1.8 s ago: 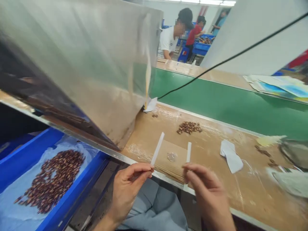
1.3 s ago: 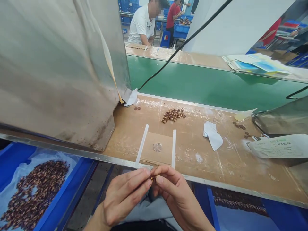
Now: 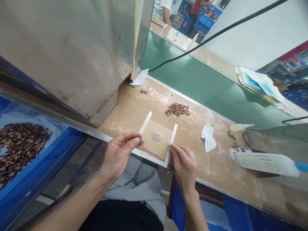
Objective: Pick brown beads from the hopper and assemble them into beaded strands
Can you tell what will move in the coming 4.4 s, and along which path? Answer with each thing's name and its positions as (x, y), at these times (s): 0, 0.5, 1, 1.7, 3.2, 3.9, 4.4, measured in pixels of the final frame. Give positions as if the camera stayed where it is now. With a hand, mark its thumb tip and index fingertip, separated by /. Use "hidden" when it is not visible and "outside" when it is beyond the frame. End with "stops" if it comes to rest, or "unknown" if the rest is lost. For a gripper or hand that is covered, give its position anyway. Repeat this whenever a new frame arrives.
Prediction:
dark brown bead: (141, 141) (140, 140) (139, 141) (138, 143) (140, 143) (151, 152) (153, 153)
small brown and gold bead: (170, 146) (161, 137) (157, 137) (159, 138) (158, 140) (160, 153) (161, 152)
left hand: (141, 138)/(139, 135) (139, 138)/(139, 135) (139, 140)/(139, 136) (139, 139)/(140, 136) (140, 139)/(141, 136) (150, 149)/(152, 148) (153, 151)/(153, 150)
right hand: (175, 148)/(170, 146) (166, 137)/(161, 136) (162, 138)/(157, 137) (164, 138)/(160, 138) (163, 141)/(158, 140) (164, 154)/(162, 154) (165, 152)/(163, 150)

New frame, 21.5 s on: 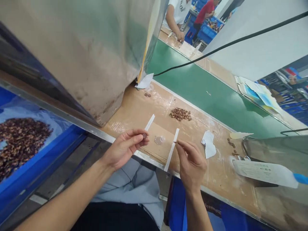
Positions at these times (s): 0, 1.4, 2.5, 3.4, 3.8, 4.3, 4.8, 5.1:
dark brown bead: (145, 136) (143, 142) (145, 144) (158, 152) stops
small brown and gold bead: (175, 142) (161, 140) (161, 143) (164, 152) stops
left hand: (144, 138)/(144, 134) (142, 138)/(144, 136) (145, 141)/(146, 141) (156, 151)/(154, 150) stops
right hand: (179, 144)/(177, 142) (164, 141)/(162, 140) (166, 144)/(163, 143) (166, 154)/(166, 152) stops

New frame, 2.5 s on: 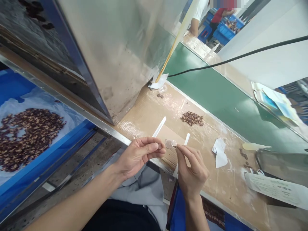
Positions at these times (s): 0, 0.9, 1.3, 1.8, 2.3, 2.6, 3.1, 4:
dark brown bead: (160, 147) (175, 158) (175, 159) (174, 158) (175, 159) (175, 159) (176, 160) (179, 163)
small brown and gold bead: (175, 147) (182, 159) (181, 159) (180, 158) (180, 159) (180, 159) (181, 161) (184, 165)
left hand: (161, 145)/(161, 144) (174, 157)/(170, 155) (174, 157)/(170, 154) (174, 156)/(169, 153) (176, 157)/(170, 154) (176, 157)/(171, 154) (180, 158)/(172, 154) (178, 159)/(175, 170)
right hand: (179, 149)/(177, 147) (184, 161)/(185, 159) (183, 162)/(183, 161) (183, 161)/(182, 160) (183, 161)/(183, 160) (183, 161)/(183, 160) (182, 163)/(183, 162) (187, 166)/(187, 166)

